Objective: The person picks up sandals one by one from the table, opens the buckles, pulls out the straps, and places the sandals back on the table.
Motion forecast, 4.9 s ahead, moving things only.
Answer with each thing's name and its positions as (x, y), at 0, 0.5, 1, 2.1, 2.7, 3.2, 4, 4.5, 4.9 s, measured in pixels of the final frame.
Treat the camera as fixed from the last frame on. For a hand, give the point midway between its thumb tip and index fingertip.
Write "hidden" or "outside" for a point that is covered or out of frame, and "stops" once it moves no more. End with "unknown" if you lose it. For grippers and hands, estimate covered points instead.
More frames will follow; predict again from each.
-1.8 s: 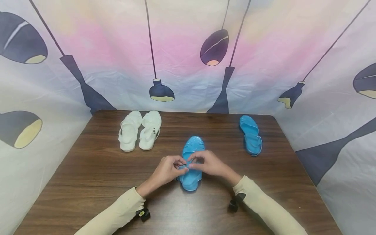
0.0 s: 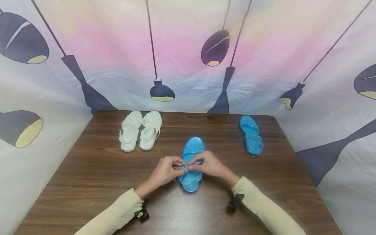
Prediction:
right hand: (183, 167) (187, 167) (190, 166) (192, 154) (181, 155) (191, 152) (195, 171) (191, 171) (192, 172)

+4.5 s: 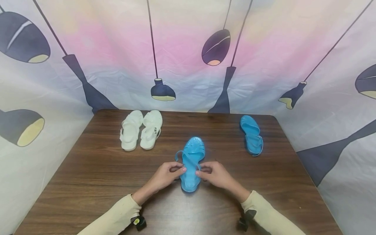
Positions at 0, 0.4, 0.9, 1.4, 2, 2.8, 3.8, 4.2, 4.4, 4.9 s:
blue sandal: (192, 164) (192, 164) (192, 163) (195, 154) (209, 139) (227, 130) (233, 132) stops
left hand: (181, 169) (182, 170) (182, 168) (184, 160) (197, 143) (217, 132) (225, 133) stops
right hand: (192, 171) (192, 171) (192, 170) (197, 160) (213, 144) (240, 129) (256, 136) stops

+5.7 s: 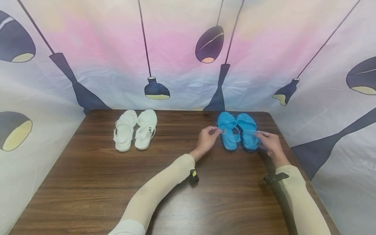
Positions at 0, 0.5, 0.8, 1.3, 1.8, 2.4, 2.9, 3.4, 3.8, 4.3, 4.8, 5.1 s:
blue sandal: (248, 132) (249, 128) (244, 125) (229, 127) (211, 130) (192, 141) (186, 149) (184, 153) stops
left hand: (215, 129) (226, 128) (230, 127) (223, 127) (205, 136) (186, 145) (178, 152) (176, 155) (175, 156) (175, 152) (187, 153) (188, 157)
right hand: (253, 132) (255, 128) (252, 126) (235, 128) (214, 135) (195, 146) (188, 154) (186, 157) (185, 158) (187, 157) (190, 160) (189, 163)

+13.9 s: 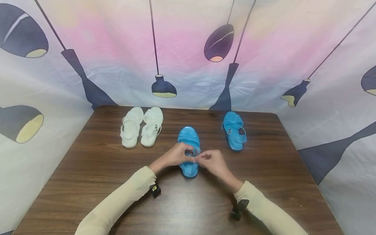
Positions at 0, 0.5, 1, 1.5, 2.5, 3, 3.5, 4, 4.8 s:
left hand: (191, 160) (190, 161) (192, 161) (191, 161) (192, 159) (189, 153) stops
right hand: (191, 160) (192, 157) (191, 154) (192, 146) (203, 167) (191, 155) stops

